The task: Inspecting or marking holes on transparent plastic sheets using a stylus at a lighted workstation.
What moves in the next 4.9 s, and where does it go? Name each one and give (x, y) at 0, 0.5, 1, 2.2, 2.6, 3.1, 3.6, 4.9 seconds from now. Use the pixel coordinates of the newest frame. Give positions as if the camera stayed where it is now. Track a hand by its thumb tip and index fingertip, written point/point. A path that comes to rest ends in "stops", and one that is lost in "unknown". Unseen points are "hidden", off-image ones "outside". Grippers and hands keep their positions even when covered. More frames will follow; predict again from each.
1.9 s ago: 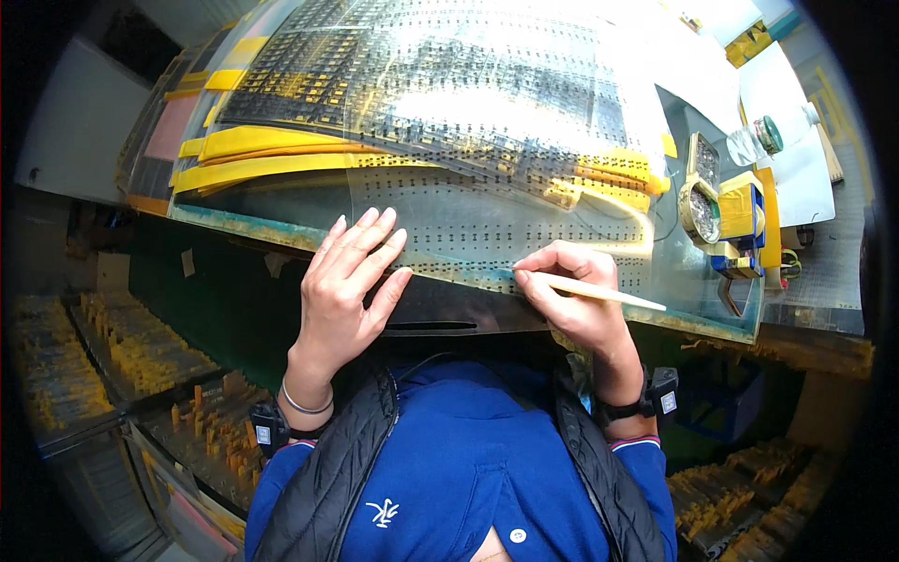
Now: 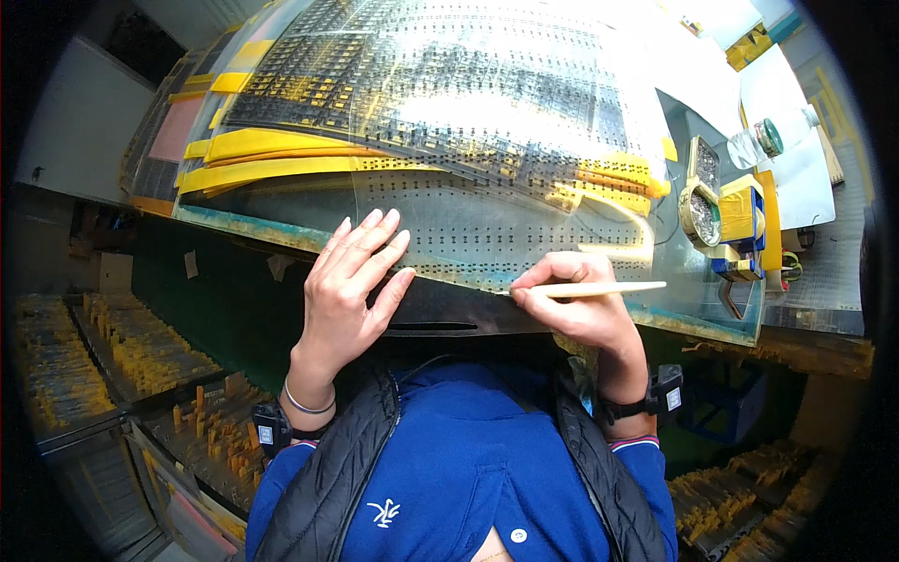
cream-handled pointed stylus: (584, 289) (573, 280) (571, 283) (582, 308) (602, 325) (608, 319) (598, 313) (610, 311)
transparent plastic sheet with black dot pattern: (501, 149) (501, 149) (501, 149) (505, 149) (501, 156) (459, 132) (430, 137) (420, 148)
right hand: (519, 290)/(516, 283) (511, 267)/(508, 260) (512, 274)/(508, 270) (555, 280)/(559, 262) (567, 293)/(572, 276) (576, 283)/(583, 257) (559, 292)/(563, 265) (593, 253)/(587, 252)

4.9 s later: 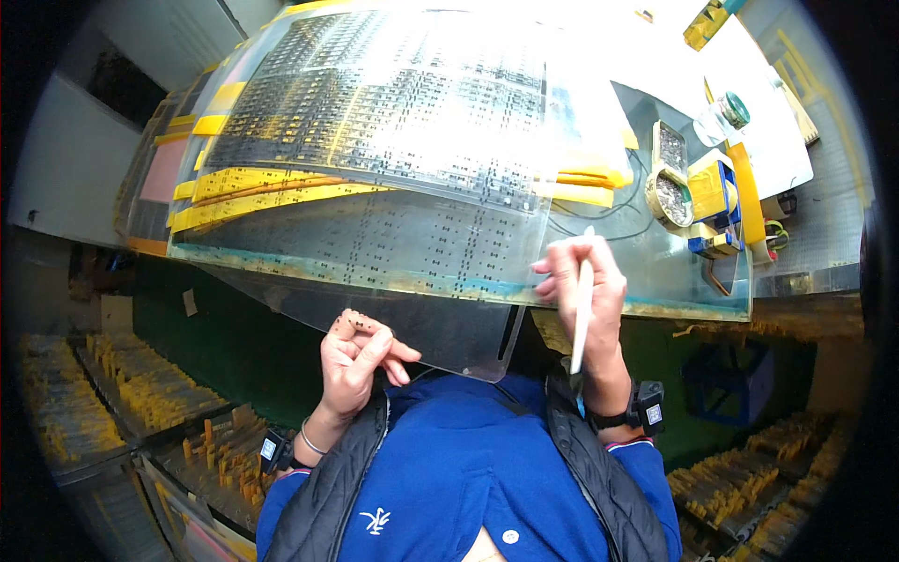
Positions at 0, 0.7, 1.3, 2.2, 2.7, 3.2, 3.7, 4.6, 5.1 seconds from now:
cream-handled pointed stylus: (583, 303) (588, 284) (594, 289) (588, 293) (590, 291) (590, 292) (586, 366) (589, 285) (657, 282)
transparent plastic sheet with black dot pattern: (382, 171) (389, 177) (385, 171) (385, 171) (385, 171) (385, 171) (379, 165) (379, 170) (450, 173)
left hand: (379, 333)/(380, 332) (428, 328)/(436, 301) unknown
right hand: (557, 250)/(554, 249) (533, 251)/(520, 231) (533, 280)/(533, 272) (532, 281)/(533, 277) (532, 282)/(531, 276) (538, 296)/(537, 292) (532, 358)/(516, 356) (544, 251)/(535, 220) (627, 250)/(623, 222)

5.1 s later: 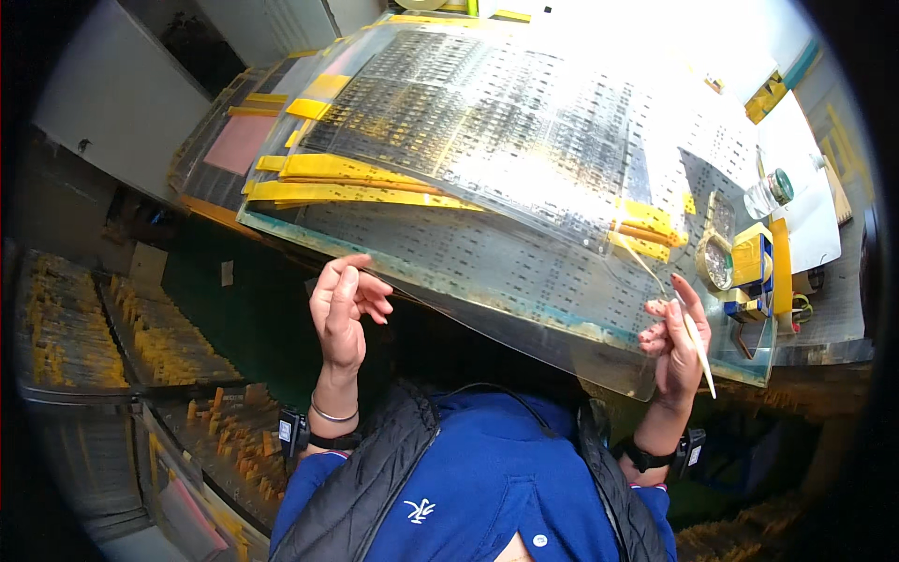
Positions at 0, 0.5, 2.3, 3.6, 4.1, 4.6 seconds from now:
cream-handled pointed stylus: (694, 336) (718, 349) (629, 316) (610, 321) (614, 317) (654, 329)
transparent plastic sheet with black dot pattern: (541, 208) (530, 199) (536, 222) stops
left hand: (341, 269)/(364, 262) (340, 281)/(329, 249) (414, 353)/(407, 361) (406, 315)/(411, 336) (406, 314)/(410, 335) (409, 286)/(424, 290)
right hand: (674, 303)/(673, 278) (709, 308)/(707, 288) (567, 293)/(565, 284) (561, 305)/(562, 300) (561, 307)/(562, 302) (631, 272)/(624, 251)

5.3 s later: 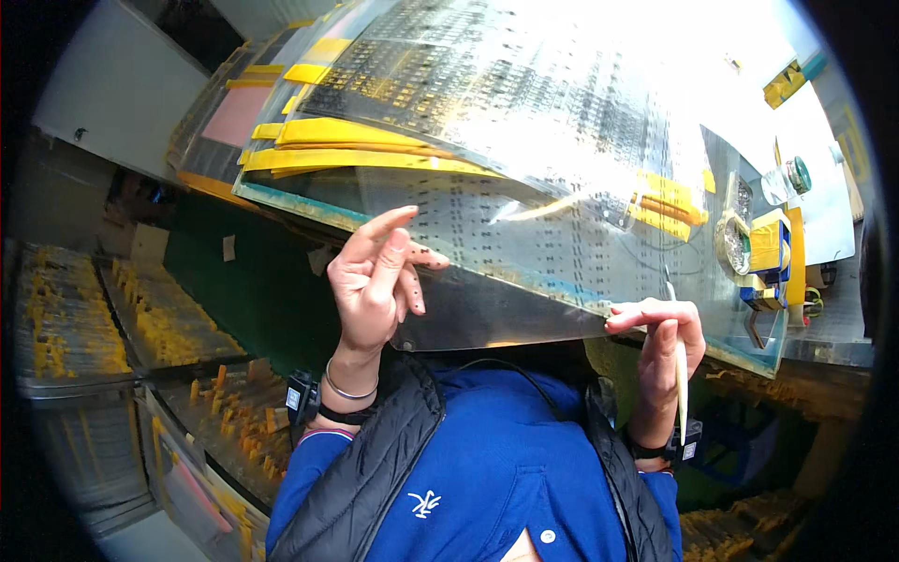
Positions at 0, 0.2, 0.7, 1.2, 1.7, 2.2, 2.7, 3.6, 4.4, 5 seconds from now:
cream-handled pointed stylus: (681, 358) (686, 362) (654, 365) (657, 340) (652, 340) (683, 337) (694, 341) (637, 305) (634, 303) (694, 318)
transparent plastic sheet with black dot pattern: (523, 169) (488, 149) (508, 152) (500, 159) (513, 158) (523, 172) (549, 178) (571, 161) stops
left hand: (395, 233)/(412, 208) (412, 242)/(428, 224) (492, 297)/(507, 297) (522, 325)/(539, 319) (477, 297)/(492, 288) (444, 284)/(414, 226) (435, 290)/(422, 247) (425, 262)/(412, 248) (434, 259)/(443, 233) (450, 282)/(464, 252)
right hand: (670, 325)/(640, 312) (676, 322)/(656, 301) (611, 338)/(601, 325) (623, 300)/(647, 311) (617, 300)/(640, 308) (658, 293)/(673, 307) (674, 294)/(688, 309) (577, 289)/(578, 284) (577, 291)/(579, 286) (667, 244)/(652, 228)

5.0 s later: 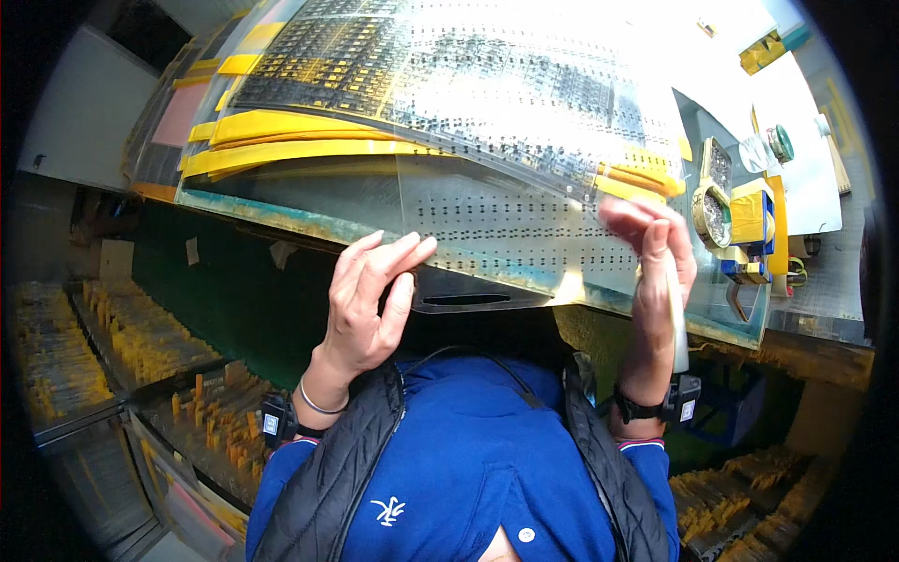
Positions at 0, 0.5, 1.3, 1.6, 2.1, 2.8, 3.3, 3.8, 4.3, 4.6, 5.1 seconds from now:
cream-handled pointed stylus: (676, 302) (676, 344) (702, 318) (696, 315) (699, 314) (646, 317) (613, 294) (616, 298) (618, 294) (632, 280) (623, 359)
transparent plastic sheet with black dot pattern: (531, 138) (540, 141) (547, 137) (545, 139) (533, 159) (452, 133) (439, 127) (439, 127) (439, 127) (439, 127) (417, 131)
left hand: (401, 277)/(413, 243) (347, 269)/(346, 244) (394, 270)/(417, 278) (392, 272)/(415, 280) (399, 336)/(401, 346) (513, 323)/(513, 345) (478, 285)/(489, 254) (479, 285)/(489, 256) (479, 285)/(489, 256) (479, 285)/(489, 256) (472, 287)/(496, 251)
right hand: (643, 222)/(624, 203) (666, 305)/(634, 288) (701, 267)/(698, 258) (688, 266)/(689, 260) (683, 257)/(698, 272) (594, 285)/(575, 265) (554, 276)/(554, 264) (554, 280)/(554, 274) (555, 282)/(554, 276) (570, 271)/(564, 265) (602, 356)/(566, 345)

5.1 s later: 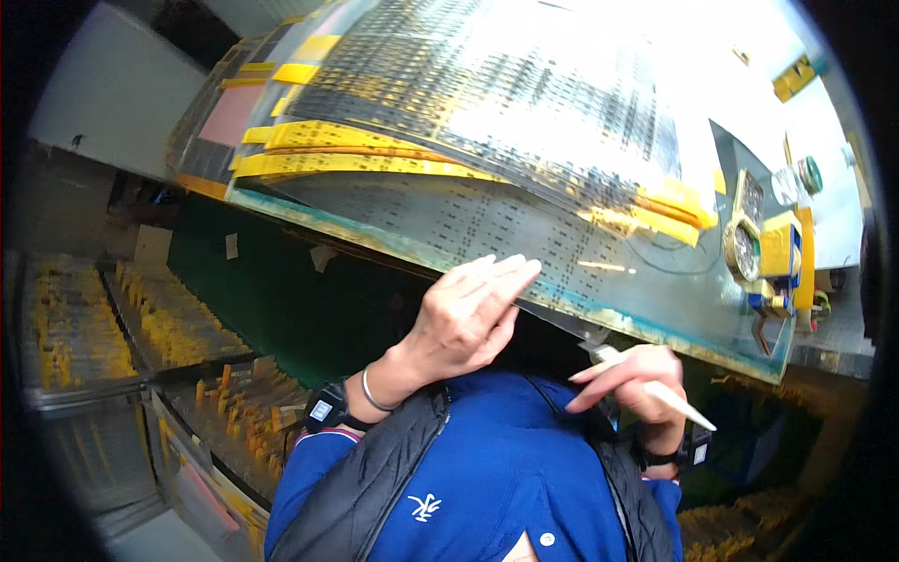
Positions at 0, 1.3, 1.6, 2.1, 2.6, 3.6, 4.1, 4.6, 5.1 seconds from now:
cream-handled pointed stylus: (649, 385) (741, 349) (745, 347) (733, 352) (737, 350) (740, 344) (739, 344) (788, 331) (634, 305)
transparent plastic sheet with black dot pattern: (471, 152) (551, 143) (559, 139) (563, 134) (552, 168) (539, 169) (544, 160) (516, 191) (537, 222)
left hand: (513, 306)/(539, 273) (300, 248)/(309, 216) (301, 260)/(306, 228) (389, 261)/(388, 208) (349, 249)/(312, 203) (354, 281)/(368, 268) (333, 280)/(350, 265) (338, 298)/(352, 287) (409, 350)/(410, 349)
right hand: (629, 381)/(597, 368) (734, 312)/(736, 285) (738, 311)/(741, 284) (730, 313)/(733, 286) (725, 305)/(726, 279) (727, 310)/(727, 284) (725, 307)/(724, 281) (805, 284)/(799, 224) (571, 280)/(567, 264)

